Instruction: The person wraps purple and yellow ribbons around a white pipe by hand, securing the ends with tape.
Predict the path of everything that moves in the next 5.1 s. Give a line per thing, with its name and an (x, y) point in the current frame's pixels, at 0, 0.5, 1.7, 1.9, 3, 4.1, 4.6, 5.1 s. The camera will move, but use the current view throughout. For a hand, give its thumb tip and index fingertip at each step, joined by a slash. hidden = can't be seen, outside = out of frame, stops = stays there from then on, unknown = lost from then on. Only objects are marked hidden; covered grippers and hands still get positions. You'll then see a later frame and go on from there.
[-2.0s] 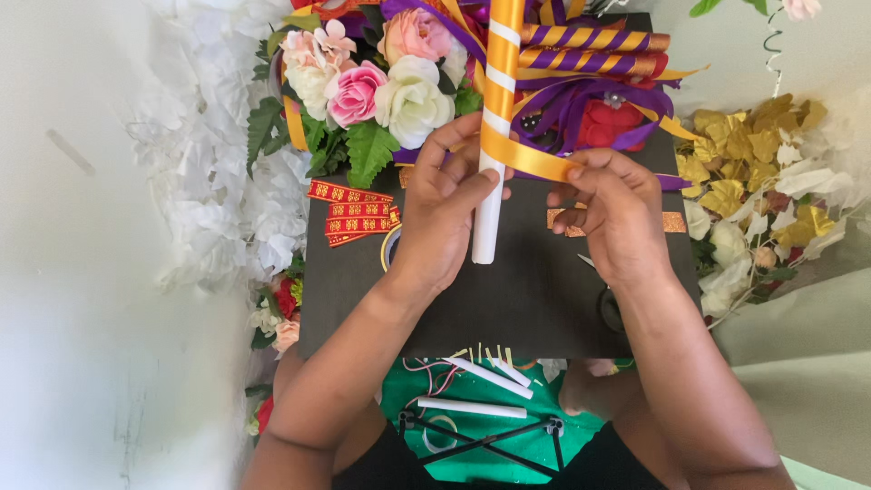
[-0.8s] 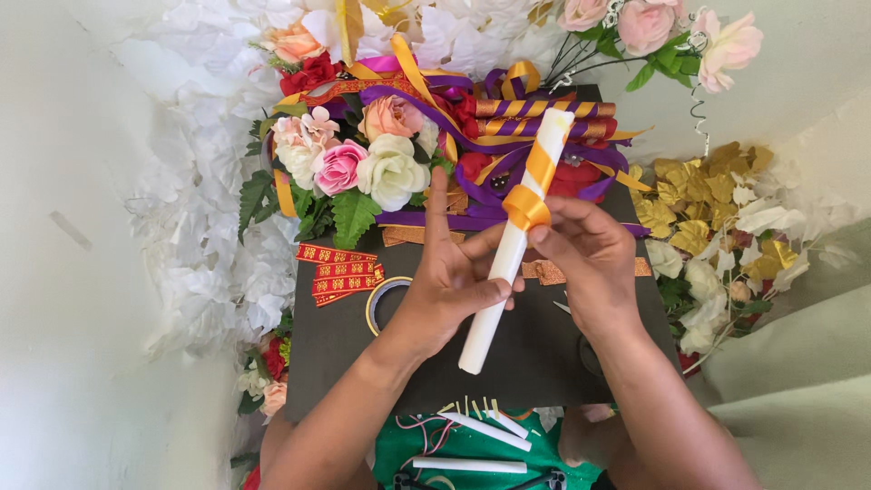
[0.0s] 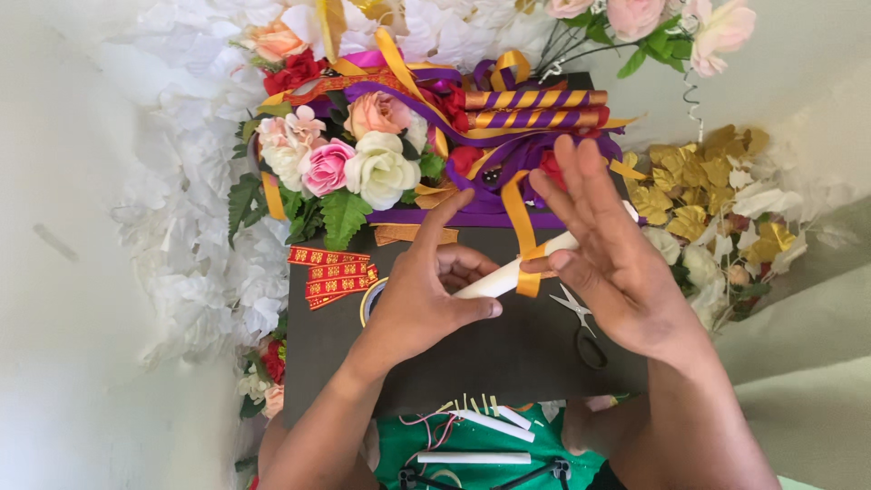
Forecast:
white pipe: (533, 261) (513, 232) (492, 238) (442, 210) (330, 248) (323, 272) (333, 272) (318, 262)
yellow satin ribbon: (527, 252) (496, 250) (495, 236) (562, 143) (512, 340) stops
purple satin ribbon: hidden hidden hidden hidden hidden (504, 82) (317, 162) (371, 218)
left hand: (503, 307)/(472, 193) (484, 284)/(484, 232) (476, 270)/(486, 238) (410, 253)/(426, 242) (334, 189)/(329, 161) (344, 220)/(340, 220) (355, 212)/(368, 188) (338, 208)/(349, 197)
right hand: (555, 260)/(587, 150) (579, 209)/(592, 137) (599, 197)/(580, 184) (683, 170)/(658, 169) (545, 212)/(543, 189) (398, 67)/(394, 70) (355, 165)/(368, 186) (452, 245)/(446, 247)

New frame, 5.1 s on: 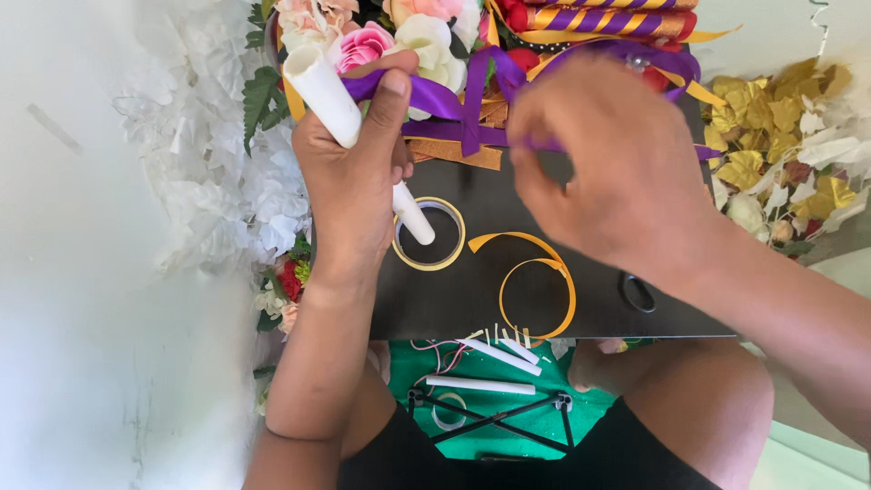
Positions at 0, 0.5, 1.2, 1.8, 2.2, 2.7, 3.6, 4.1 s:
white pipe: (367, 150) (378, 151) (442, 183) (468, 213) (476, 217) (476, 221) (461, 217) (459, 227)
purple satin ribbon: (435, 98) (447, 114) (495, 89) (462, 116) (470, 117) (465, 120) (469, 102) (577, 153)
small strip of tape: hidden hidden (593, 191) (606, 206) (584, 219) (577, 206) (564, 181) (643, 127)
left hand: (398, 78)/(410, 67) (434, 95)/(440, 72) (518, 157)/(510, 177) (551, 197)/(521, 224) (554, 210)/(536, 225) (560, 222)/(545, 221) (551, 195)/(539, 200) (504, 236)/(528, 145)
right hand: (528, 144)/(525, 144) (526, 358)/(533, 335) (600, 200)/(605, 192) (612, 221)/(607, 177) (597, 208)/(587, 213) (581, 209)/(581, 211) (558, 198)/(558, 181) (625, 138)/(611, 133)

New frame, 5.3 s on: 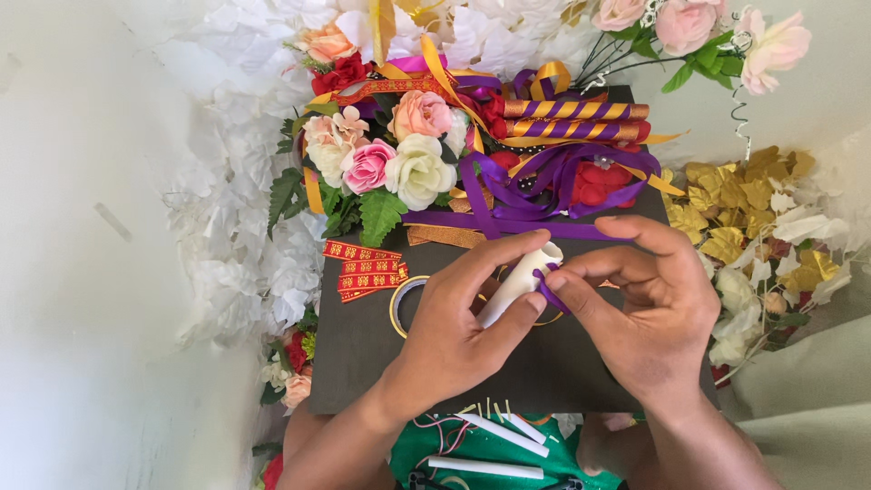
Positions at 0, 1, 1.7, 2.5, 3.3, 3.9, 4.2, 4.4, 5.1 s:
white pipe: (497, 306) (500, 326) (507, 327) (506, 319) (508, 331) (511, 313) (508, 310) (512, 313) (526, 306)
purple satin ribbon: (544, 286) (485, 236) (485, 239) (547, 293) (544, 289) (545, 274) (537, 272) (538, 270) (549, 275)
small strip of tape: hidden (530, 289) (535, 293) (551, 280) (540, 274) hidden hidden hidden hidden
left hand: (539, 296)/(545, 238) (511, 280)/(534, 268) (521, 289)/(535, 275) (546, 311)/(541, 262) (549, 321)/(545, 262) (543, 307)/(531, 257) (548, 314)/(533, 256) (544, 308)/(532, 245) (545, 303)/(545, 258)
right hand: (559, 276)/(606, 228) (537, 294)/(549, 282) (536, 305)/(545, 288) (559, 294)/(580, 251) (553, 306)/(574, 248) (553, 298)/(569, 282) (540, 291)/(559, 286) (545, 288)/(555, 285) (549, 291)/(567, 289)

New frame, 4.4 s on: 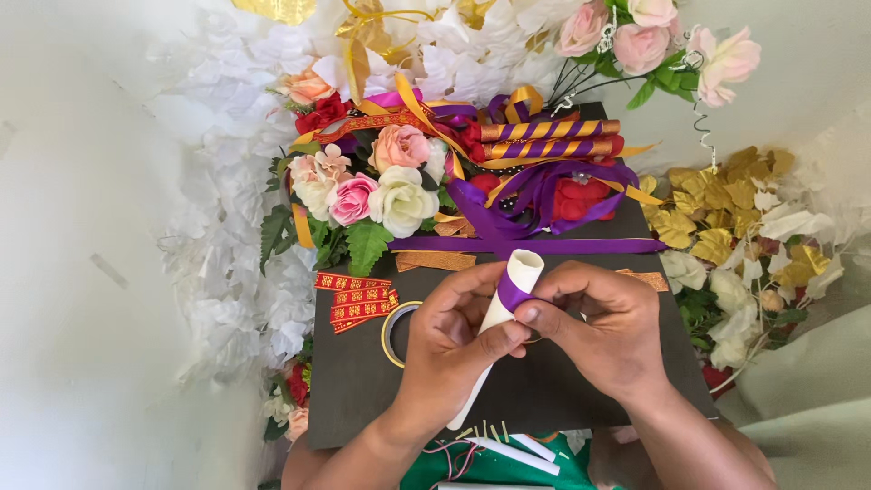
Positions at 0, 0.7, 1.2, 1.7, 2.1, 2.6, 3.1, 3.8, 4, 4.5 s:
white pipe: (491, 336) (504, 328) (503, 335) (511, 328) (512, 323) (513, 318) (511, 310) (511, 309) (507, 309) (508, 300)
purple satin ribbon: (513, 293) (523, 297) (520, 302) (521, 299) (517, 301) (517, 291) (515, 285) (512, 285) (512, 277) (514, 272)
right hand: (521, 310)/(531, 306) (526, 312)/(543, 309) (525, 313)/(544, 313) (528, 313)/(548, 311) (534, 309)/(541, 307) (530, 310)/(541, 304) (520, 307)/(533, 300) (524, 304)/(534, 296) (525, 302)/(531, 293) (527, 297)/(531, 288)

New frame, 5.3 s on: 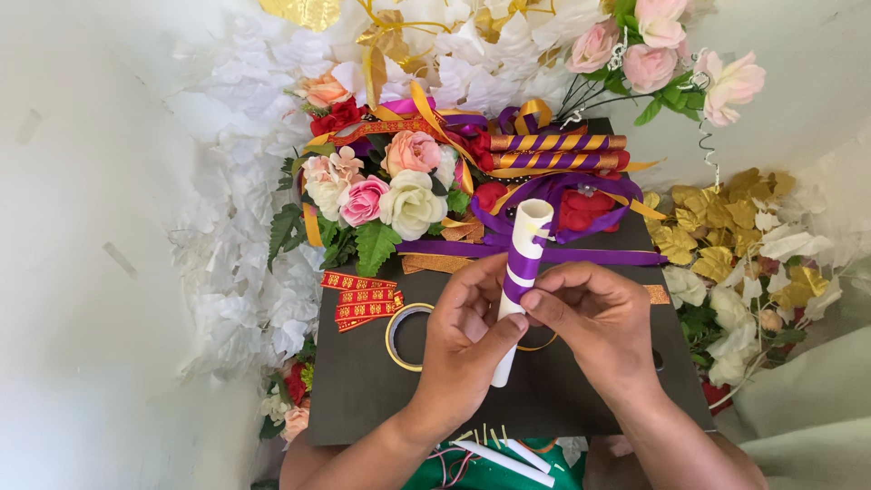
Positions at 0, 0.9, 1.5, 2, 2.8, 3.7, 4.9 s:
white pipe: (516, 294) (517, 288) (519, 280) (523, 276) (518, 273) (520, 268) (516, 248)
purple satin ribbon: (520, 275) (526, 262) (528, 252) (531, 254) (525, 255) (526, 256) (518, 237)
small strip of tape: (542, 241) (532, 221) hidden hidden hidden (560, 182) hidden

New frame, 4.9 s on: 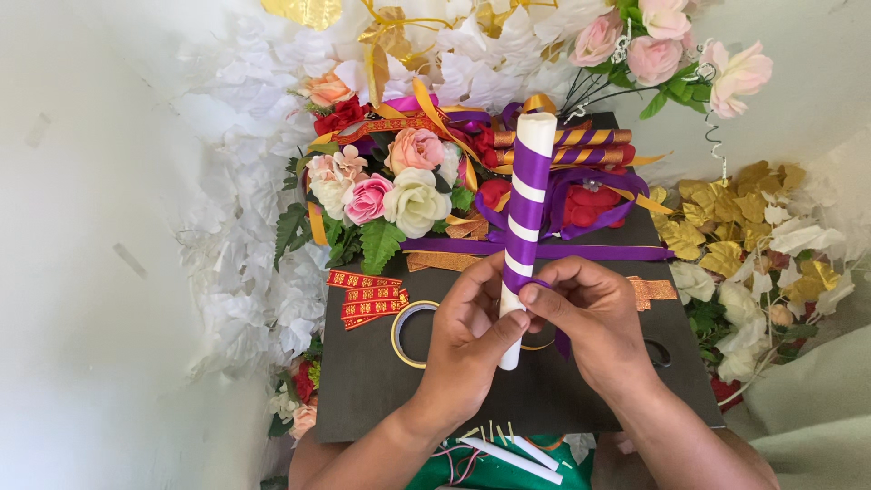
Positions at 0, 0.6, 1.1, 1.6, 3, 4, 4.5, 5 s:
white pipe: (521, 242) (518, 241) (522, 227) (522, 220) (471, 215) (514, 210) (521, 219) (423, 248)
purple satin ribbon: (523, 231) (518, 236) (521, 234) (517, 264) (491, 287) (513, 288) (522, 265) (497, 289)
left hand: (529, 312)/(519, 258) (517, 316)/(513, 269) (514, 307)/(512, 259) (519, 308)/(509, 261) (468, 267)/(457, 231) (488, 275)/(462, 225) (494, 292)/(454, 219) (434, 250)/(442, 228)
right hand: (524, 293)/(537, 290) (530, 294)/(530, 289) (532, 292)/(531, 288) (526, 293)/(536, 287) (578, 277)/(566, 262) (549, 325)/(524, 313) (534, 284)/(513, 283) (533, 310)/(508, 292)

